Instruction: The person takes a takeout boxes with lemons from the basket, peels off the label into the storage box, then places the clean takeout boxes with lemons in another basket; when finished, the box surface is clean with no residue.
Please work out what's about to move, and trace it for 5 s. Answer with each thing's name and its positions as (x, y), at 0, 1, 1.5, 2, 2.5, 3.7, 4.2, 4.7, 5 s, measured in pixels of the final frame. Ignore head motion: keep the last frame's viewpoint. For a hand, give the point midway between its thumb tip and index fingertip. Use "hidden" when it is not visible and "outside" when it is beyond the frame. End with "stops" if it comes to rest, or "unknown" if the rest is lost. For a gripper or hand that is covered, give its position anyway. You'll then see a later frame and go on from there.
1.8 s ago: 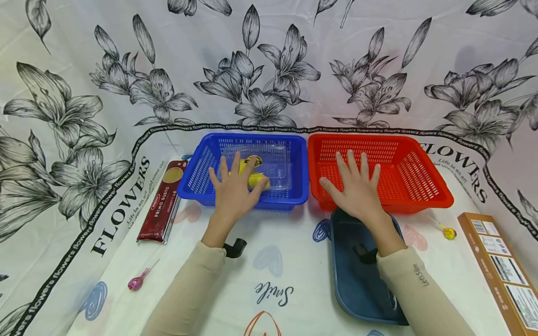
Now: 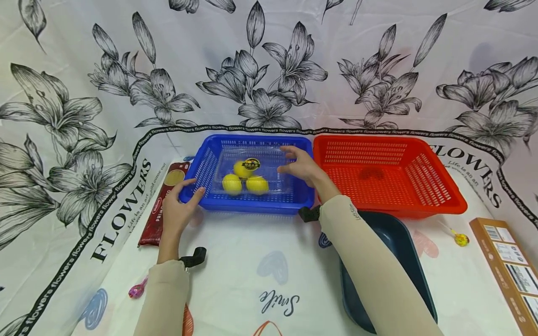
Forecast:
clear plastic takeout box with lemons: (255, 170) (245, 171) (243, 170) (246, 169) (249, 164) (279, 164) (297, 186) (292, 224) (286, 245)
round black and gold sticker label: (250, 163) (243, 165) (242, 165) (244, 163) (247, 158) (280, 156) (297, 178) (290, 217) (281, 238)
right hand: (273, 158) (264, 161) (261, 164) (263, 159) (269, 154) (313, 155) (335, 179) (330, 216) (320, 234)

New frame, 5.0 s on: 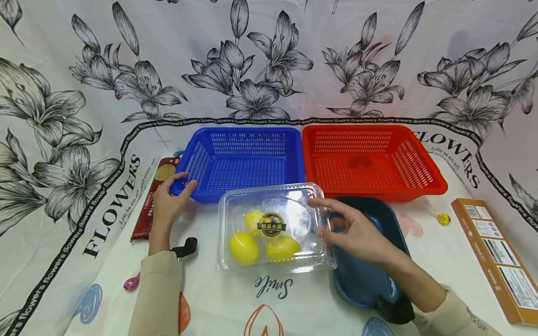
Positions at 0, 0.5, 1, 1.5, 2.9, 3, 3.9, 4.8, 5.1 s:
clear plastic takeout box with lemons: (274, 231) (274, 242) stops
round black and gold sticker label: (271, 225) (269, 238) (269, 235) (270, 236) (269, 235) (269, 235) (268, 236) (284, 223) (318, 213)
left hand: (183, 177) (184, 177) (184, 176) (183, 176) (251, 227) stops
right hand: (308, 220) (301, 234) (300, 236) (298, 237) (271, 222) (268, 225) (262, 238) (280, 219) (317, 207)

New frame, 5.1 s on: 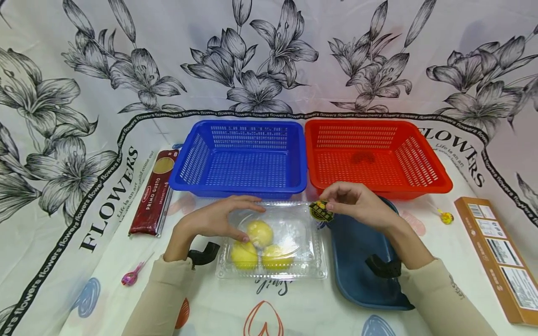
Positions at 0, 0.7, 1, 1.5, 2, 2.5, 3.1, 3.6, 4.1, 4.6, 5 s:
round black and gold sticker label: (321, 211) (347, 228) stops
right hand: (320, 206) (342, 221) (343, 221) (345, 219) (362, 204) (416, 165) (427, 170) stops

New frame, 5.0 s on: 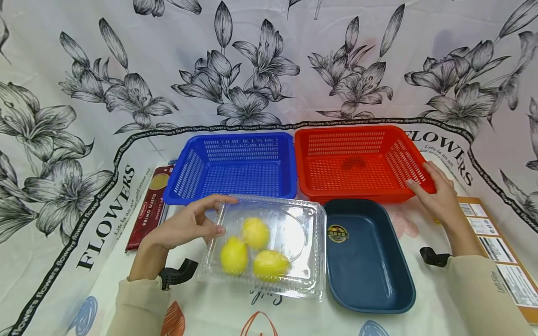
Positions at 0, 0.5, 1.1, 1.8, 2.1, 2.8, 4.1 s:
clear plastic takeout box with lemons: (266, 245) (298, 201) (341, 158) (355, 153) (359, 154) (362, 158) (363, 159)
left hand: (223, 218) (251, 175) (297, 138) (319, 136) (325, 138) (332, 142) (328, 139)

